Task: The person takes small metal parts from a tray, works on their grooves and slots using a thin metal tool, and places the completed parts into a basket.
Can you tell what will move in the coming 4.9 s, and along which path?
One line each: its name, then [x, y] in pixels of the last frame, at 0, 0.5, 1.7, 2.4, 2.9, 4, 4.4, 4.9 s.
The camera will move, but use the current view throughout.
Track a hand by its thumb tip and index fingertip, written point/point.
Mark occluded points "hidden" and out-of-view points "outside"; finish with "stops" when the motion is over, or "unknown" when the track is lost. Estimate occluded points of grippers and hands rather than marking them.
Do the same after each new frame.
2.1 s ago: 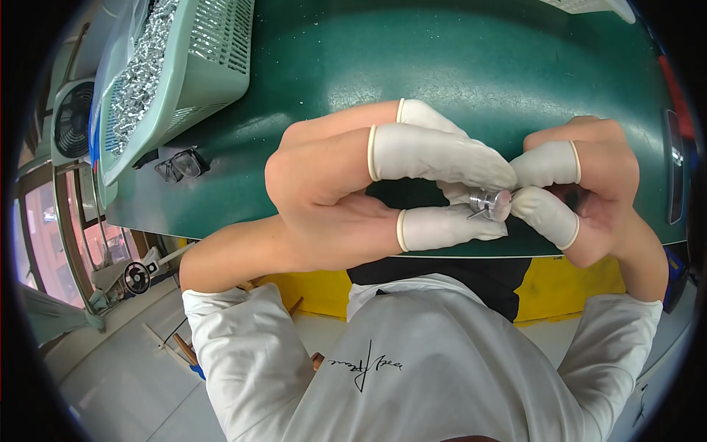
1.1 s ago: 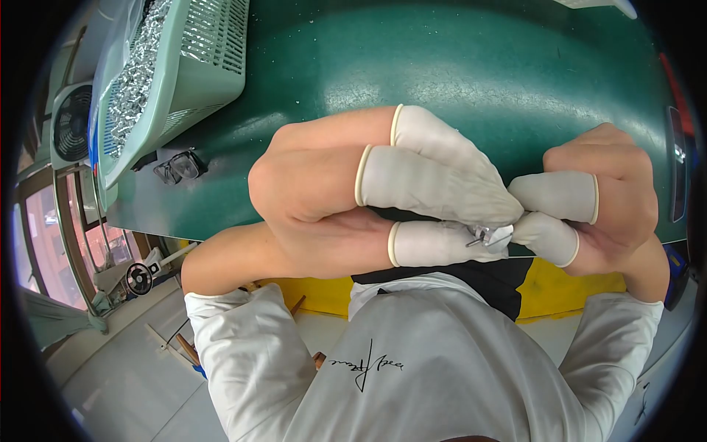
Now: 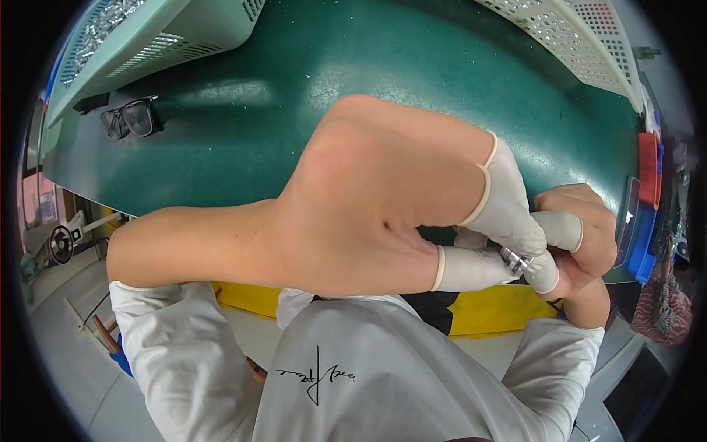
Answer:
thin metal needle tool: hidden hidden hidden [520, 220] hidden [550, 120] [556, 144] [544, 164]
small grooved silver metal part: [517, 261] [513, 248] hidden [484, 227] [539, 219] [478, 80] [514, 87] [512, 137]
left hand: [482, 266]/[531, 233] [480, 262]/[517, 225] [475, 247]/[510, 212] [474, 240]/[517, 214] [514, 230]/[562, 199] [472, 75]/[472, 60] [512, 121]/[509, 58] [488, 183]/[503, 105]
right hand: [498, 261]/[519, 226] [503, 245]/[513, 217] [504, 255]/[532, 232] [508, 240]/[537, 229] [545, 208]/[544, 220] [578, 141]/[556, 163] [582, 179]/[583, 149] [579, 204]/[576, 162]

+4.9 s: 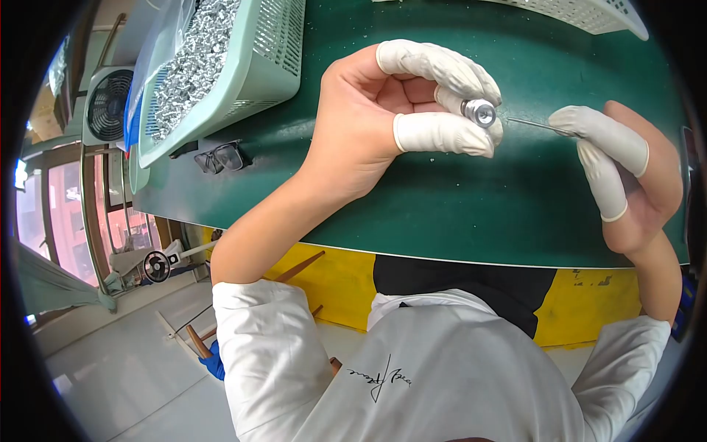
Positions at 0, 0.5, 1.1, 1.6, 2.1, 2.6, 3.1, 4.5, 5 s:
thin metal needle tool: [544, 127] [533, 136] [536, 132] [539, 141] [553, 161] [548, 137] [541, 144] [527, 75] [520, 82]
small grooved silver metal part: [478, 112] [484, 122] [484, 123] [496, 146] [490, 129] [499, 131] [500, 138] hidden hidden
left hand: [472, 156]/[460, 89] [470, 172]/[463, 101] [467, 154]/[470, 97] [474, 160]/[501, 120] [463, 167]/[484, 96] [455, 183]/[469, 113] [481, 175]/[483, 111] [427, 71]/[438, 56] [424, 67]/[436, 54]
right hand: [596, 158]/[572, 114] [592, 162]/[572, 127] [593, 161]/[573, 128] [595, 166]/[577, 130] [597, 168]/[577, 132] [593, 165]/[572, 128] [589, 158]/[568, 125] [581, 112]/[567, 94] [575, 114]/[560, 98]

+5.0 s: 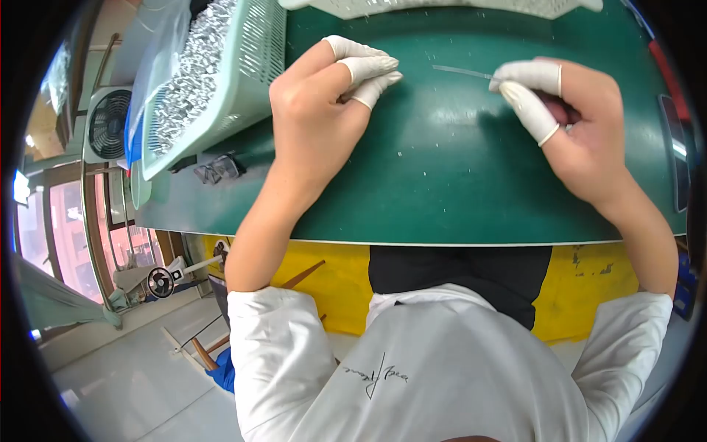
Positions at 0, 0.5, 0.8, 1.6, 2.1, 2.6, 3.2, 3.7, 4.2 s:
thin metal needle tool: [464, 72] [474, 46] [453, 83] [461, 9] [442, 32] [422, 65] [403, 96] [405, 80] [411, 66]
left hand: [381, 73]/[389, 60] outside [379, 125]/[378, 95] [334, 68]/[338, 47] [196, 90]/[181, 81] [153, 97]/[152, 84] [235, 52]/[231, 36] [236, 52]/[236, 35] [195, 14]/[193, 0]
right hand: [521, 92]/[504, 79] [516, 74]/[504, 63] [503, 97]/[492, 88] [478, 46]/[453, 80] [482, 83]/[423, 103] [428, 179]/[433, 220] [441, 138]/[456, 140] [451, 129]/[461, 133] [446, 122]/[450, 115]

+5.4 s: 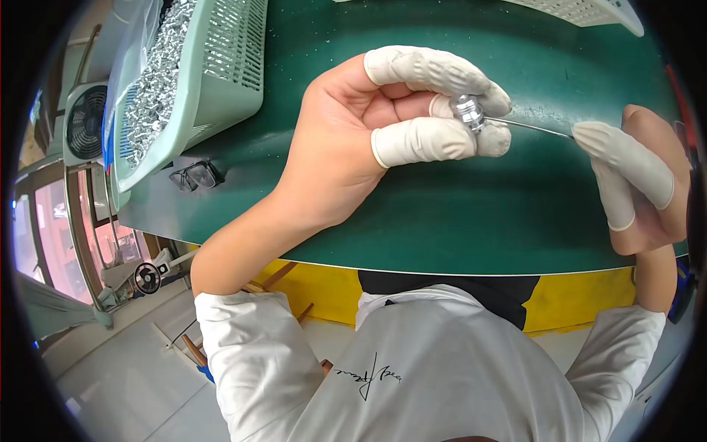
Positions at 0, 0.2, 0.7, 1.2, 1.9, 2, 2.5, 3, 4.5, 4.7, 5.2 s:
thin metal needle tool: [528, 126] [528, 128] [526, 148] [519, 156] [498, 180] [495, 181] [511, 143] [515, 137] [529, 34] [517, 46] [516, 90]
small grooved silver metal part: [470, 112] [468, 119] [475, 136] [473, 142] [449, 170] [446, 172] [475, 141] [481, 124] hidden hidden [475, 93]
left hand: [458, 149]/[468, 63] [458, 157]/[467, 69] [468, 182]/[472, 93] [471, 191]/[468, 108] [457, 205]/[457, 139] [459, 213]/[461, 148] [469, 166]/[479, 110] [468, 148]/[473, 109] [421, 94]/[430, 75] [406, 73]/[419, 51] [445, 110]/[458, 45]
right hand: [613, 176]/[606, 121] [608, 182]/[601, 130] [601, 186]/[590, 144] [593, 187]/[577, 153] [562, 195]/[543, 178] [556, 201]/[537, 184] [565, 161]/[548, 143] [584, 155]/[561, 131] [589, 78]/[572, 53] [579, 85]/[560, 61] [590, 130]/[573, 94]

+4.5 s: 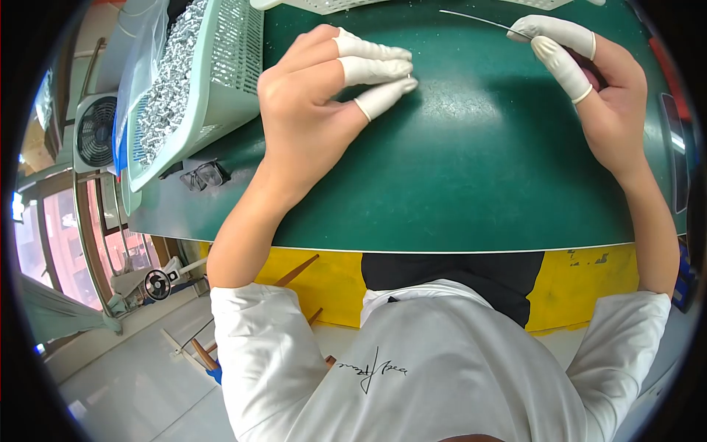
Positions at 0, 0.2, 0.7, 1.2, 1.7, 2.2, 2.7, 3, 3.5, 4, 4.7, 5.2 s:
thin metal needle tool: [482, 21] [475, 34] [471, 71] [469, 85] [468, 78] [438, 121] [462, 98] [464, 105] [466, 105] [460, 97] [470, 44] [469, 61]
small grooved silver metal part: hidden hidden [426, 77] [420, 70] [428, 64] [450, 117] [441, 99] [449, 107] [449, 105] [434, 97] hidden hidden
left hand: [395, 88]/[399, 70] [376, 71]/[384, 50] [400, 94]/[409, 39] [394, 101]/[404, 46] [403, 95]/[402, 55] [416, 123]/[430, 98] [421, 102]/[438, 75] [431, 106]/[450, 79] [433, 105]/[453, 82] [416, 97]/[427, 73] [367, 70]/[389, 55] [370, 63]/[378, 42]
right hand: [544, 51]/[525, 31] [537, 60]/[517, 41] [549, 97]/[522, 65] [545, 115]/[518, 77] [529, 100]/[501, 75] [505, 124]/[482, 108] [511, 111]/[486, 86] [504, 114]/[479, 89] [501, 117]/[476, 91] [514, 108]/[487, 83] [541, 73]/[518, 50] [525, 84]/[504, 63]

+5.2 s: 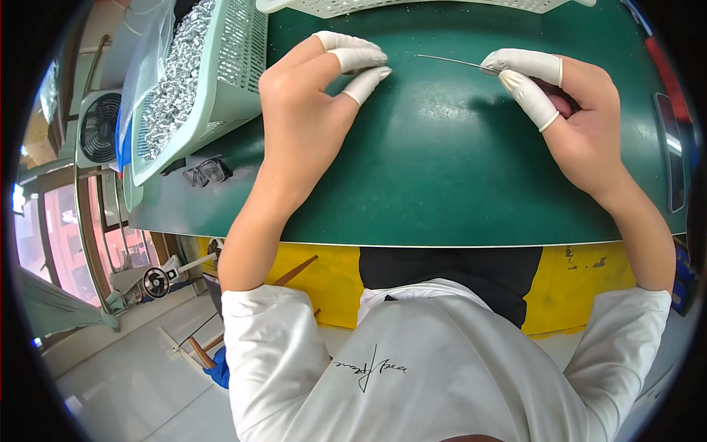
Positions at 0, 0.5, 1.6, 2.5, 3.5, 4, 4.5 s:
thin metal needle tool: [458, 62] [456, 89] [462, 88] [452, 115] [455, 105] [461, 107] [451, 118]
small grooved silver metal part: hidden [392, 77] [403, 72] [432, 110] [434, 100] [421, 97] [427, 116]
left hand: [367, 65]/[374, 45] [387, 95]/[397, 57] [387, 123]/[390, 51] [407, 125]/[423, 76] [411, 118]/[422, 79] [410, 132]/[412, 66] [405, 123]/[409, 88]
right hand: [512, 83]/[492, 63] [522, 103]/[499, 83] [520, 109]/[499, 77] [502, 131]/[480, 104] [509, 126]/[482, 99] [523, 129]/[497, 105] [513, 133]/[489, 104]

